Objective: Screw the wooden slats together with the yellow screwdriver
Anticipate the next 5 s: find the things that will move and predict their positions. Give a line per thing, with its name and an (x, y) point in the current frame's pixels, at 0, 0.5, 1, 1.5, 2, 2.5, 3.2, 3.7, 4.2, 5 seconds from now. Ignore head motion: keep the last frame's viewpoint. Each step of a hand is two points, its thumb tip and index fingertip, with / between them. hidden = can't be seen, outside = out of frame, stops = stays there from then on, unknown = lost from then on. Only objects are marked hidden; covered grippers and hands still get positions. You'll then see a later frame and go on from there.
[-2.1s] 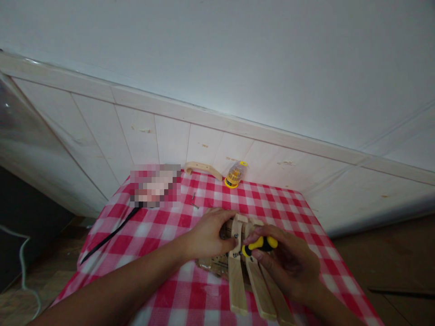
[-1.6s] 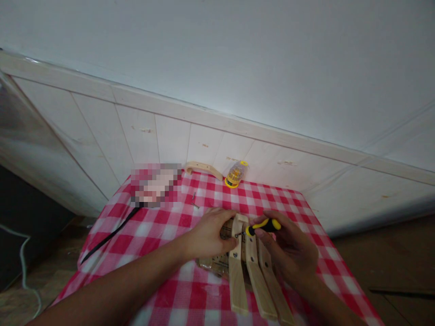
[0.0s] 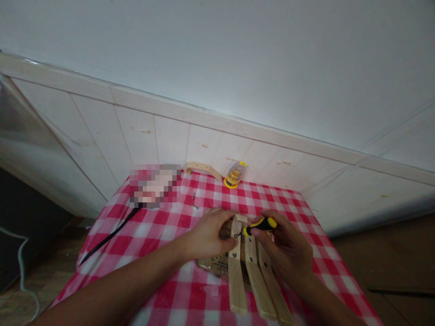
yellow and black screwdriver: (259, 226) (261, 240) (259, 245) (259, 245) (258, 247) (258, 243) (261, 226) (258, 228) (258, 228) (258, 233)
right hand: (254, 228)/(257, 213) (257, 239)/(260, 225) (257, 247)/(257, 228) (258, 250)/(256, 229) (254, 249)/(254, 232) (252, 245)/(254, 231) (259, 227)/(261, 208) (254, 231)/(255, 215) (253, 230)/(257, 215) (258, 236)/(258, 220)

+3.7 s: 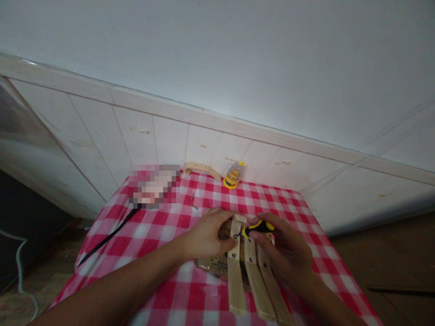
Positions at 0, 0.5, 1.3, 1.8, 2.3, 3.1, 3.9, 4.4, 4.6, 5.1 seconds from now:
yellow and black screwdriver: (257, 228) (256, 228) (256, 233) (256, 245) (255, 245) (262, 224) (257, 227) stops
right hand: (253, 230)/(254, 215) (252, 230)/(256, 215) (256, 236)/(256, 220) (256, 247)/(257, 227) (254, 248)/(253, 228) (260, 226)/(264, 208) (255, 231)/(256, 210) (253, 230)/(256, 214) stops

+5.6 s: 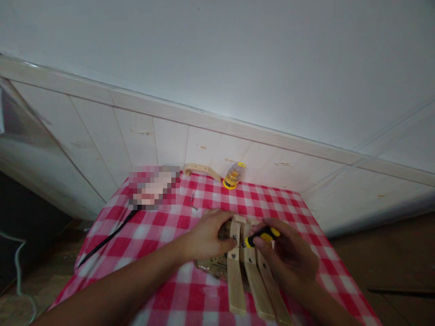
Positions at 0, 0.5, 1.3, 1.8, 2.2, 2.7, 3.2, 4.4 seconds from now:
yellow and black screwdriver: (260, 236) (257, 244) (255, 244) (255, 242) (261, 225) (257, 228) (256, 225) (264, 240)
right hand: (256, 237)/(260, 221) (255, 247)/(257, 229) (250, 246)/(253, 229) (247, 246)/(252, 227) (258, 228)/(262, 210) (256, 231)/(257, 209) (254, 227)/(255, 211) (260, 239)/(265, 221)

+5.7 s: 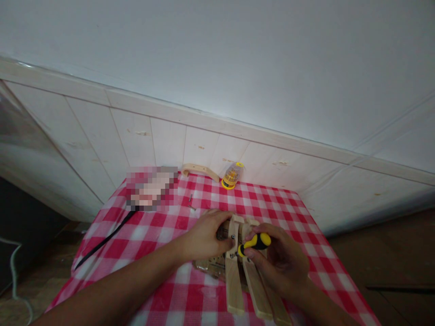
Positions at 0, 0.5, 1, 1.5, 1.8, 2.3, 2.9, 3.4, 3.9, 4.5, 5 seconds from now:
yellow and black screwdriver: (254, 244) (258, 233) (257, 225) (256, 227) (255, 226) (256, 225) (258, 238) (256, 245) (256, 240) (258, 226) (255, 227)
right hand: (247, 245)/(252, 230) (254, 235)/(258, 218) (255, 227)/(259, 211) (256, 230)/(256, 210) (253, 229)/(255, 212) (247, 227)/(256, 215) (255, 236)/(260, 220) (252, 246)/(252, 227) (247, 238)/(253, 224) (252, 227)/(257, 210) (253, 230)/(255, 207)

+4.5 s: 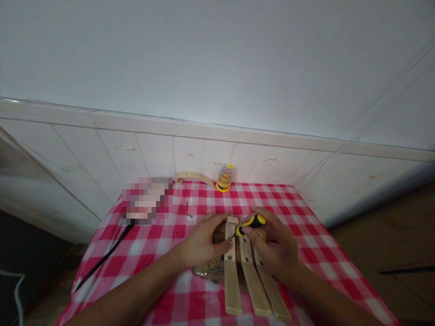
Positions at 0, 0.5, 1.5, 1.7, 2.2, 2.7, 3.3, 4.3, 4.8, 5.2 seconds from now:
yellow and black screwdriver: (251, 225) (247, 226) (247, 223) (248, 225) (251, 225) (247, 238) (247, 245) (250, 224) stops
right hand: (245, 226)/(247, 209) (247, 230)/(245, 206) (243, 225)/(244, 212) (243, 225)/(247, 214) (249, 227)/(254, 211) (245, 240)/(244, 219) (244, 248)/(243, 230) (247, 226)/(250, 210) (249, 228)/(247, 206) (244, 228)/(246, 213)

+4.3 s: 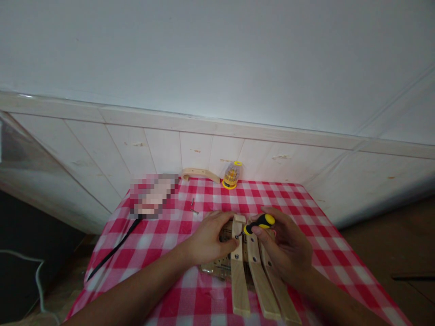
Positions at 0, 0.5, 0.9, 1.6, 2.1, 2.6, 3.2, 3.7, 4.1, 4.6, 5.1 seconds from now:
yellow and black screwdriver: (259, 224) (257, 224) (256, 225) (257, 226) (257, 225) (255, 225) (262, 231) (255, 241) (255, 242) (256, 241) (257, 238)
right hand: (256, 226)/(260, 210) (259, 228)/(256, 205) (253, 227)/(256, 213) (251, 225)/(260, 215) (252, 225)/(260, 214) (257, 228)/(259, 211) (259, 231)/(264, 215) (256, 244)/(254, 224) (253, 245)/(254, 227) (249, 242)/(255, 228) (249, 240)/(256, 225)

